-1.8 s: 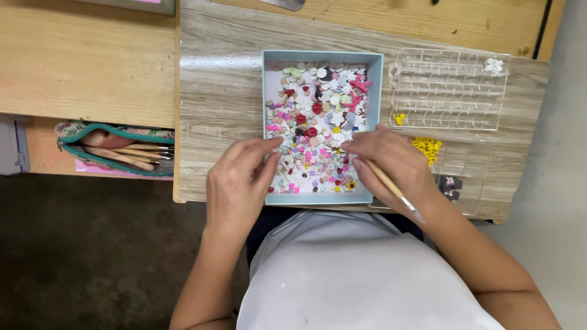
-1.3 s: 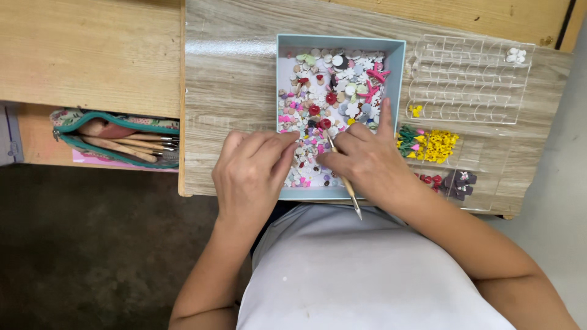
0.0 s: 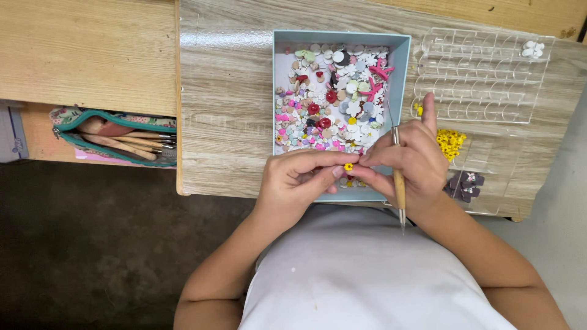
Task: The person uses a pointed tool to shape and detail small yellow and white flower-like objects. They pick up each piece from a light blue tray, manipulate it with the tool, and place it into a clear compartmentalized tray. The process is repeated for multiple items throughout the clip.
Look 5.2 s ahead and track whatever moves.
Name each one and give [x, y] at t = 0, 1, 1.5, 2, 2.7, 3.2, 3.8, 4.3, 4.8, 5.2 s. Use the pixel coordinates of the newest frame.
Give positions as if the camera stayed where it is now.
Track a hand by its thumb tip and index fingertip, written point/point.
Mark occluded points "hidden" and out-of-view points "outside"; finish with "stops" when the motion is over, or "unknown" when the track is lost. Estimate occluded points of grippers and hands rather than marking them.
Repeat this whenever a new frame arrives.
wooden-handled pointed tool: [398, 174] [479, 176] [490, 179] [472, 186] [481, 187] [464, 194] [491, 190] [453, 171] [387, 175] [389, 176]
small yellow flower: [349, 168] [443, 147] hidden hidden hidden hidden hidden hidden hidden hidden
small yellow flower: [349, 183] [349, 183] [349, 183] hidden hidden [374, 149] hidden hidden hidden hidden
left hand: [340, 170]/[351, 157] [341, 161]/[351, 144] [359, 163]/[366, 155] [347, 181]/[350, 187] [376, 151]/[374, 150] [370, 150]/[374, 150] [373, 163]/[379, 136] [303, 136]/[304, 129] [297, 150]/[294, 154] [299, 145]/[299, 147]
right hand: [353, 167]/[367, 160] [439, 147]/[450, 153] [458, 157]/[462, 155] [442, 157]/[445, 160] [452, 160]/[450, 163] [430, 165]/[430, 165] [450, 163]/[461, 159] [422, 144]/[422, 138] [356, 151]/[353, 147] [358, 152]/[356, 151]

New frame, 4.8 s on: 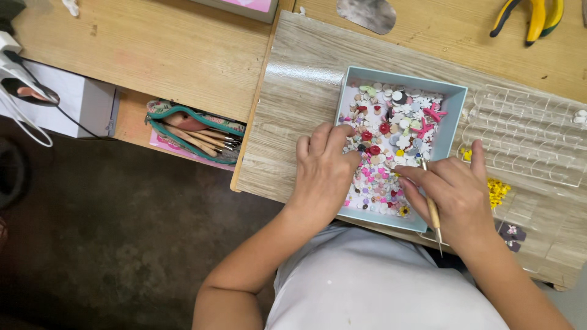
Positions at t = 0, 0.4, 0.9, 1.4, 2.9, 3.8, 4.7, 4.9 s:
wooden-handled pointed tool: [431, 204] [433, 205] [442, 207] [487, 219] [534, 232] [534, 231] [516, 228] [511, 230]
left hand: [347, 168]/[345, 170] [351, 163]/[350, 165] [351, 169]/[348, 169] [393, 163]/[399, 164] [379, 168]/[394, 160] [385, 178]/[386, 177] [419, 176]/[424, 183] [420, 177]/[425, 185]
right hand: [403, 177]/[401, 173] [405, 179]/[404, 177] [413, 180]/[412, 178] [456, 188]/[451, 185] [509, 202]/[517, 191] [514, 202]/[512, 196] [490, 199]/[487, 196] [484, 200]/[481, 197]

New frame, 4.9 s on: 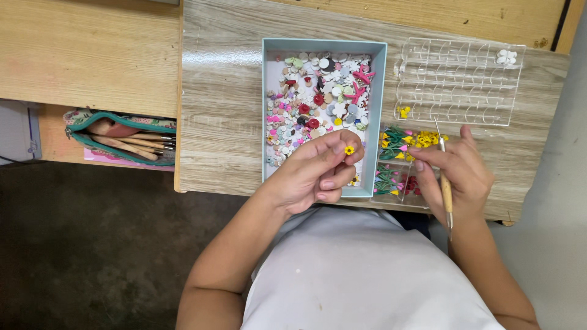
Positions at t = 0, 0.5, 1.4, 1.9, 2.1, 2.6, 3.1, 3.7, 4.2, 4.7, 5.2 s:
wooden-handled pointed tool: [445, 182] [415, 183] [424, 175] [406, 189] [434, 191] [482, 176] [463, 171] [454, 172] [455, 176] [451, 179] [352, 168]
small yellow flower: [349, 150] [367, 162] [361, 161] [363, 167] [395, 168] hidden hidden hidden hidden hidden hidden
left hand: [345, 146]/[353, 154] [360, 158]/[365, 163] [356, 156]/[363, 163] [356, 160]/[365, 163] [357, 166]/[358, 162] [289, 126]/[292, 117] [270, 121]/[277, 116] [298, 126]/[305, 113] [296, 110]/[304, 104] [301, 116]/[302, 111] [296, 147]/[293, 138]
right hand: [418, 157]/[415, 155] [379, 162]/[378, 157] [395, 149]/[387, 147] [367, 169]/[371, 156] [390, 170]/[400, 164] [458, 153]/[460, 144] [441, 148]/[437, 145] [430, 147]/[428, 146] [433, 150]/[430, 149] [429, 152]/[426, 151] [323, 143]/[319, 134]

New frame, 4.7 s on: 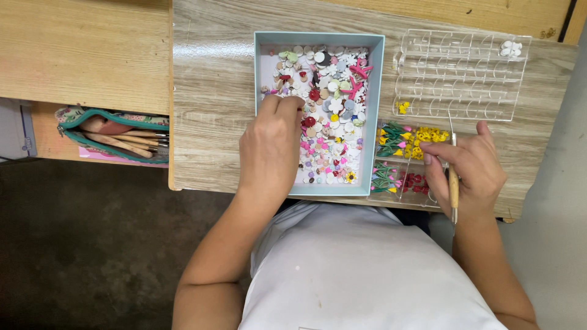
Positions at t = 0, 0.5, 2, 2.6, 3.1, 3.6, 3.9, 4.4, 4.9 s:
wooden-handled pointed tool: [453, 179] [350, 167] [320, 122] [375, 124] [388, 136] [400, 139] [431, 158] [455, 192] [447, 200]
small yellow flower: hidden [299, 111] hidden [316, 123] [338, 137] [344, 143] [335, 143] [342, 146] [344, 146]
left hand: [298, 114]/[300, 108] [293, 145]/[290, 137] [270, 128]/[270, 120] [306, 132]/[305, 115] [325, 142]/[323, 131] [337, 150]/[332, 140] [334, 151]/[327, 139] [343, 151]/[333, 146] [344, 154]/[336, 148]
right hand: [430, 150]/[427, 149] [321, 142]/[317, 132] [312, 109]/[312, 106] [324, 123]/[325, 119] [344, 137]/[343, 131] [358, 134]/[348, 133] [391, 140]/[391, 118] [384, 167]/[403, 174] [383, 165]/[396, 182]

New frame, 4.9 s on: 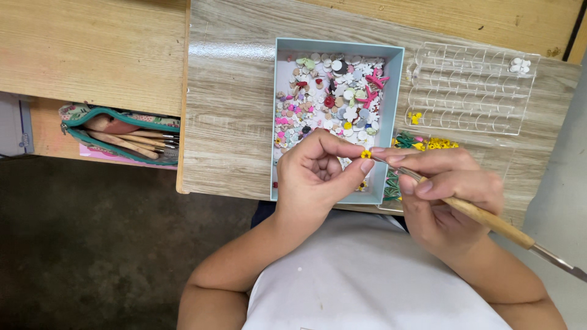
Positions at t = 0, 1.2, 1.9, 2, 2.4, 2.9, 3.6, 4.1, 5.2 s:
wooden-handled pointed tool: [477, 214] [473, 221] [463, 230] [461, 227] [490, 234] [454, 221] [447, 190] [444, 190] [440, 198]
small yellow flower: [366, 155] [364, 159] [358, 159] [361, 162] [371, 176] [371, 173] stops
left hand: [366, 163]/[358, 156] [365, 162]/[358, 156] [359, 163]/[352, 157] [361, 166]/[355, 161] [370, 183]/[363, 170] [370, 178]/[364, 168] stops
right hand: [409, 177]/[423, 194] [403, 179]/[418, 199] [396, 185]/[404, 201] [399, 181]/[407, 199] [418, 202]/[432, 214] [406, 173]/[397, 168] [379, 173]/[378, 174] stops

